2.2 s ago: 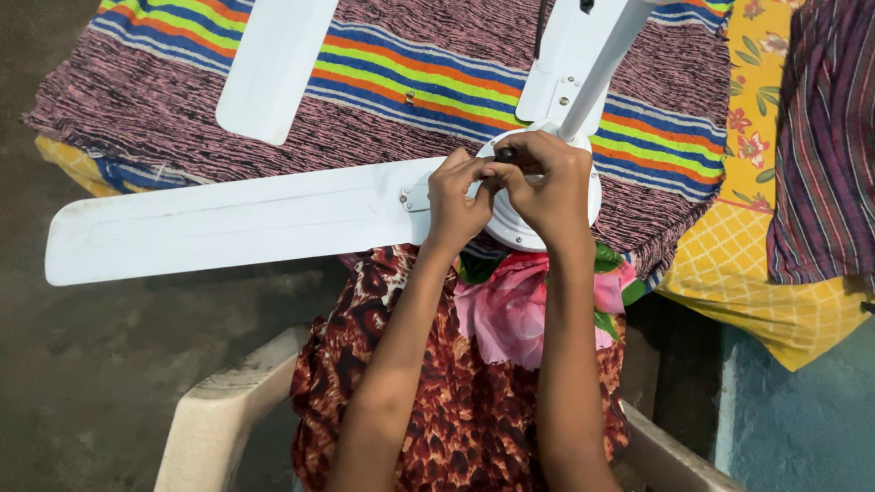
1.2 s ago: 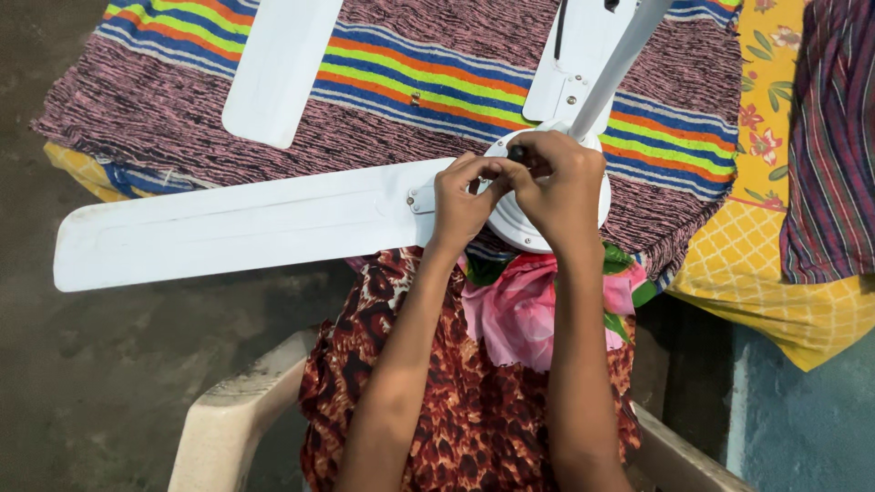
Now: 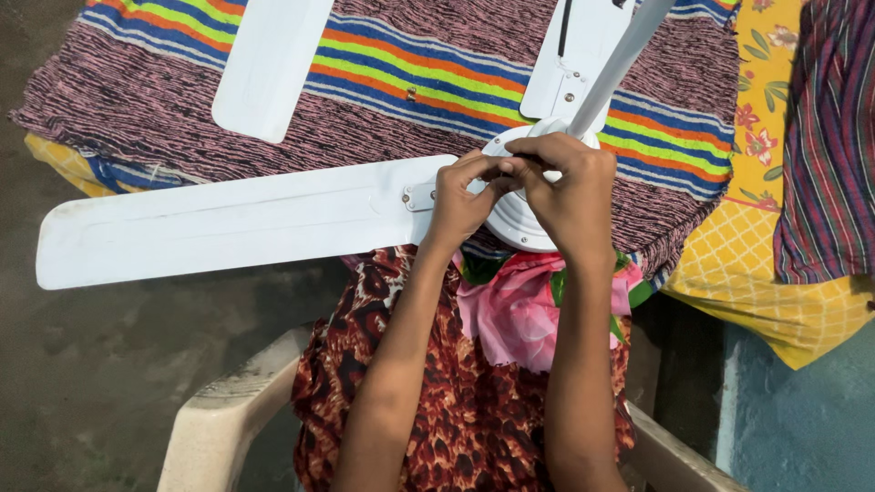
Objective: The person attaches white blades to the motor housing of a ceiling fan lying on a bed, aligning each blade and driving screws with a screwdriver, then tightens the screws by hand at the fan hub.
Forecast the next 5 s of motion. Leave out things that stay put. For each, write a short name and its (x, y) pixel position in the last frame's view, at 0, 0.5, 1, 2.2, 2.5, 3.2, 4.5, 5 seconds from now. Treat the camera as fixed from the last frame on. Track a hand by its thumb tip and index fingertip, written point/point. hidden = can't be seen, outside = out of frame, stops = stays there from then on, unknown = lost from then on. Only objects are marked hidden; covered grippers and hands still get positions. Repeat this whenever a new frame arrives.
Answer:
left hand: (509, 179)/(514, 162) (509, 181)/(512, 161) (508, 177)/(511, 158) (496, 176)/(513, 160) (490, 173)/(502, 167) (503, 171)/(514, 163) (493, 188)/(506, 177) (490, 178)/(505, 175)
right hand: (512, 158)/(513, 143) (512, 157)/(512, 142) (509, 154)/(513, 142) (497, 142)/(533, 164) (483, 158)/(513, 154) (504, 172)/(498, 157) (495, 166)/(510, 152) (494, 161)/(518, 154)

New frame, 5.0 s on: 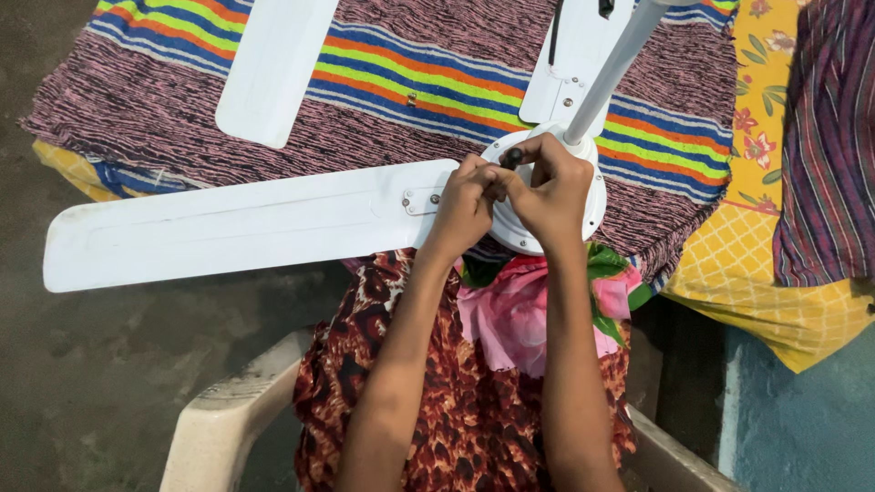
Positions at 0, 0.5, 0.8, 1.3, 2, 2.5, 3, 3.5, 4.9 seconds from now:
black-handled screwdriver: (510, 160) (507, 159) (503, 160) (502, 171) (501, 185) (501, 182) (497, 174) (515, 174) (519, 159)
left hand: (490, 182)/(505, 179) (493, 173)/(503, 174) (491, 177)/(499, 177) (487, 190)/(505, 183) (477, 206)/(508, 184) (481, 205)/(500, 204) (476, 206)/(502, 193) (497, 193)/(515, 178) (507, 197)/(505, 178)
right hand: (494, 165)/(518, 158) (487, 155)/(518, 168) (482, 154)/(510, 168) (496, 188)/(493, 138) (505, 197)/(479, 172) (497, 190)/(486, 188) (488, 174)/(484, 176) (507, 170)/(505, 166) (488, 140)/(521, 175)

